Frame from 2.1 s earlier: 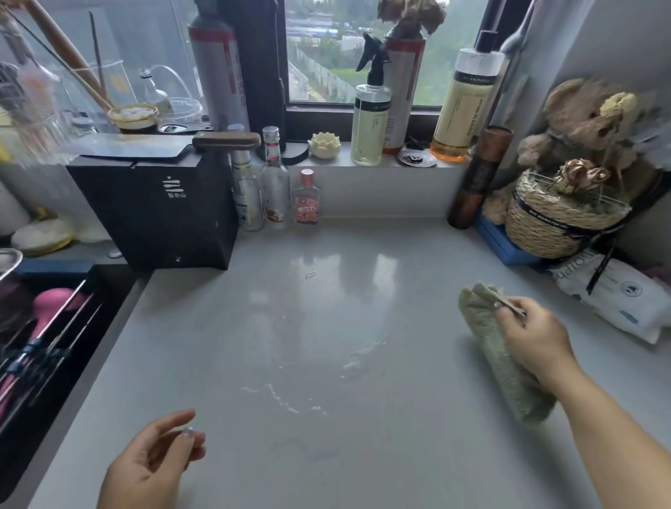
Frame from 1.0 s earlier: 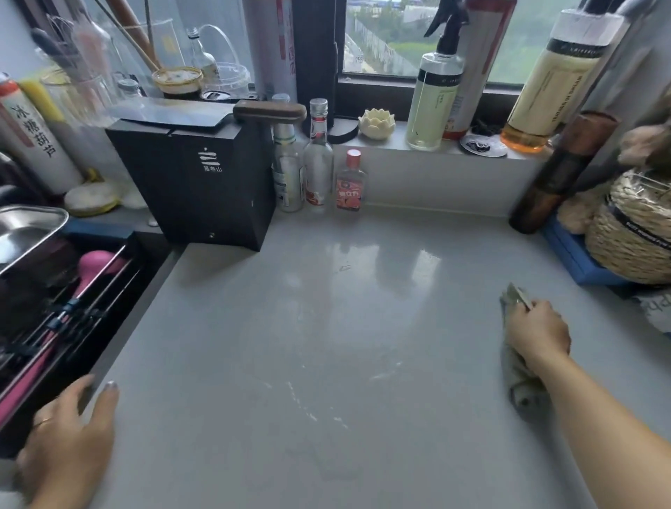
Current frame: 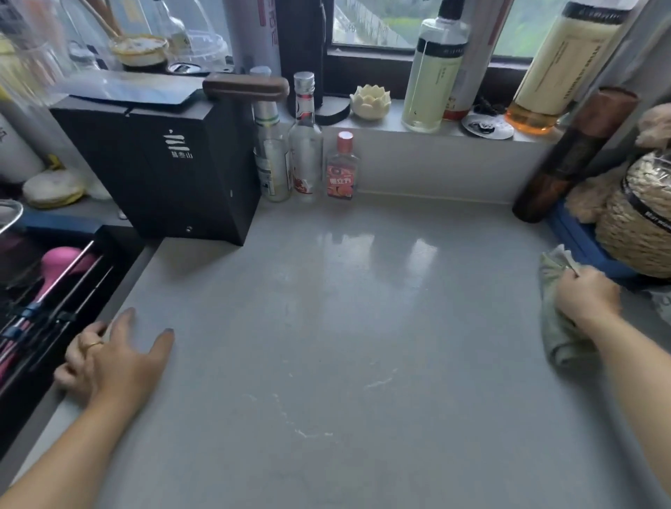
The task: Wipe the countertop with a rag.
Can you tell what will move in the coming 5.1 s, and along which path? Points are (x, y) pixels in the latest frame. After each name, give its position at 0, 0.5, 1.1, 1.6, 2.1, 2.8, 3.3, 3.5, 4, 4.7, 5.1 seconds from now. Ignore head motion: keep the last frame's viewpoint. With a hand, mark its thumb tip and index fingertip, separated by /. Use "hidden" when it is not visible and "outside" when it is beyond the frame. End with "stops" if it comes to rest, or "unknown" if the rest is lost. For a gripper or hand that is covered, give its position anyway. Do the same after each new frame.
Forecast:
green cloth rag: (561, 315) (335, 290) (498, 439) (335, 423) outside (56, 419) (333, 335) (302, 348) (76, 332) (263, 296) (141, 305)
left hand: (167, 332)/(131, 314) (164, 329)/(131, 315) (152, 331)/(132, 307) (46, 439)/(81, 364) (7, 469)/(48, 395) outside (34, 429)/(27, 374) (44, 426)/(30, 374) (45, 429)/(37, 374) (109, 373)/(82, 331) (94, 379)/(85, 330)
right hand: (567, 273)/(572, 281) (318, 245)/(322, 249) (495, 375)/(499, 372) (367, 378)/(360, 391) (327, 471)/(345, 441) (67, 342)/(87, 336) (334, 290)/(340, 303) (301, 296)/(312, 301) (75, 276)/(83, 287) (258, 251)/(266, 258) (124, 252)/(135, 262)

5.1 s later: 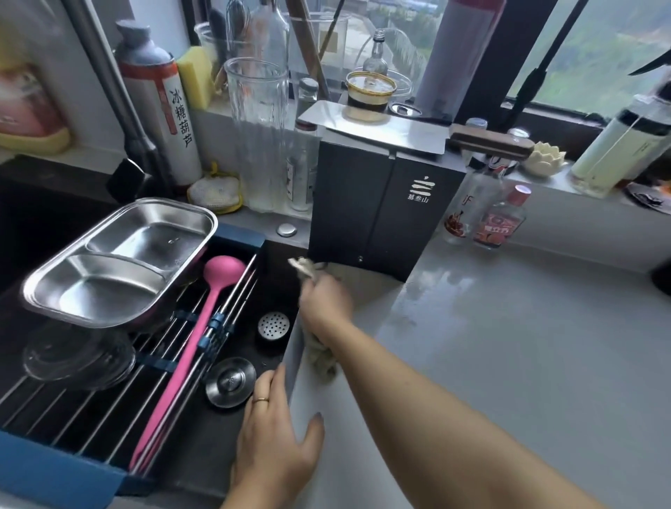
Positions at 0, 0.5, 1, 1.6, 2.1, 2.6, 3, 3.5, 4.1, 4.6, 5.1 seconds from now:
green cloth rag: (316, 331) (502, 334) (488, 327) (354, 313) (259, 504) (446, 471) outside outside outside (485, 432) (603, 406)
left hand: (318, 413)/(280, 353) (313, 417)/(282, 358) (322, 413)/(279, 353) (304, 422)/(267, 356) (199, 475)/(193, 410) (177, 498)/(182, 438) (202, 481)/(207, 424) outside/(314, 506) outside outside/(401, 443) (372, 442)/(347, 390)
right hand: (310, 277)/(307, 285) (514, 293)/(503, 300) (481, 284)/(479, 283) (341, 286)/(337, 289) (239, 417)/(228, 449) (437, 418)/(441, 405) (239, 449)/(242, 441) outside outside (482, 433)/(487, 381) (588, 388)/(606, 368)

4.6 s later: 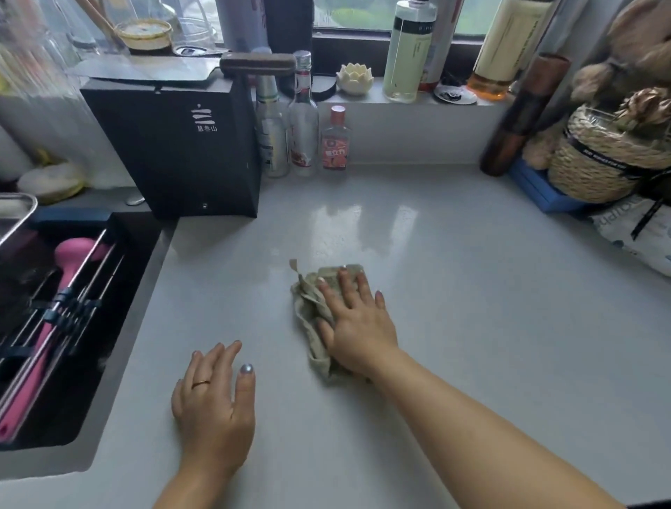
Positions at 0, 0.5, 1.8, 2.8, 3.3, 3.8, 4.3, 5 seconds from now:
green cloth rag: (323, 315) (428, 271) (246, 258) (335, 231) (521, 245) outside outside (601, 425)
left hand: (246, 370)/(238, 339) (185, 337)/(190, 314) (186, 299)/(136, 285) (332, 282)/(302, 255) (536, 329)/(466, 297) (609, 356)/(530, 308) (476, 419)/(416, 356) (378, 493)/(321, 418)
right hand: (318, 315)/(323, 275) (413, 260)/(431, 242) (239, 264)/(232, 235) (332, 242)/(328, 214) (523, 250)/(513, 225) outside outside (608, 413)/(598, 377)

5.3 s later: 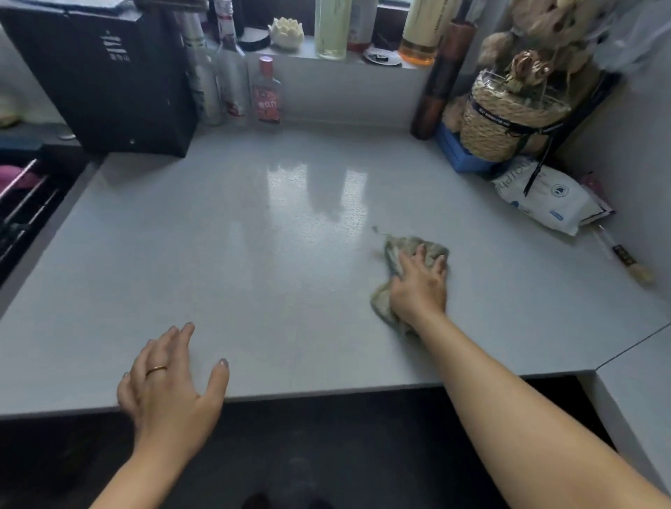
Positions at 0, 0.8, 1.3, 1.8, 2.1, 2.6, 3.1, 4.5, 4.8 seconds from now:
green cloth rag: (407, 278) (433, 254) (436, 340) (422, 344) (172, 370) outside (227, 251) (209, 182) (355, 165)
left hand: (222, 363)/(193, 325) (246, 331)/(218, 319) (236, 342)/(207, 322) (143, 373)/(122, 346) outside outside (76, 269)/(90, 248) (202, 238)/(177, 235) (222, 219)/(199, 216)
right hand: (395, 272)/(404, 244) (425, 253)/(429, 223) (416, 356)/(413, 308) (409, 341)/(427, 302) (245, 423)/(233, 324) outside (254, 255)/(263, 223) (209, 228)/(195, 197) (357, 175)/(357, 151)

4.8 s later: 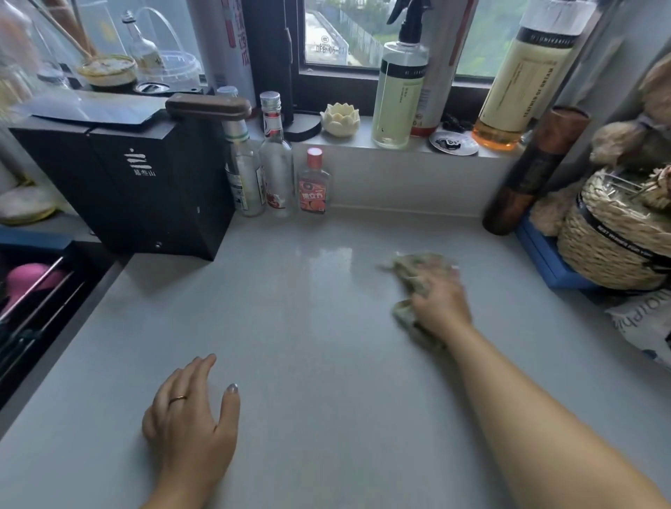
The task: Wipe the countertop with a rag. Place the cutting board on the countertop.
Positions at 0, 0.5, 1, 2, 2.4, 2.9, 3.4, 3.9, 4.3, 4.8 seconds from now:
green cloth rag: (417, 294) (391, 259) (153, 330) (420, 443) (501, 465) (642, 502) outside stops
left hand: (235, 391)/(213, 359) (141, 420)/(117, 395) (33, 409)/(16, 380) (324, 495)/(313, 439) unknown
right hand: (416, 291)/(417, 258) (372, 250)/(378, 230) (118, 322)/(120, 281) (424, 477)/(430, 408) unknown

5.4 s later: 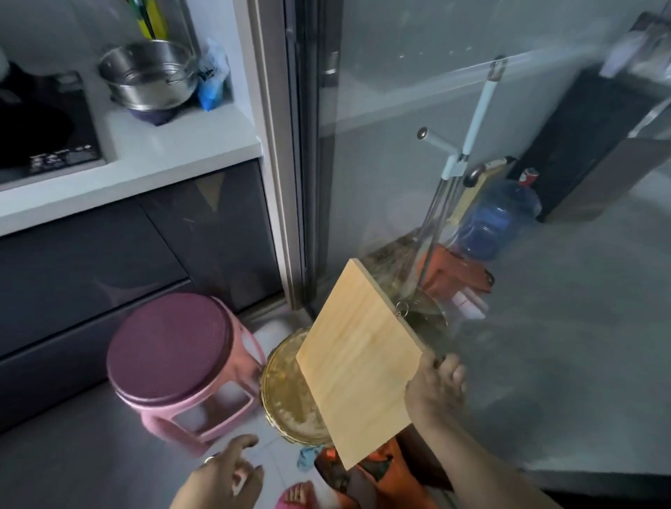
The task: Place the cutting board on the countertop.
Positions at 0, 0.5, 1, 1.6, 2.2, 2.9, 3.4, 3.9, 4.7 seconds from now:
wooden cutting board: (362, 362) (339, 385) (152, 488) hidden hidden hidden hidden hidden hidden
left hand: (261, 460)/(264, 429) outside/(249, 471) outside unknown
right hand: (411, 386)/(427, 359) (364, 389)/(377, 380) outside/(184, 483) unknown

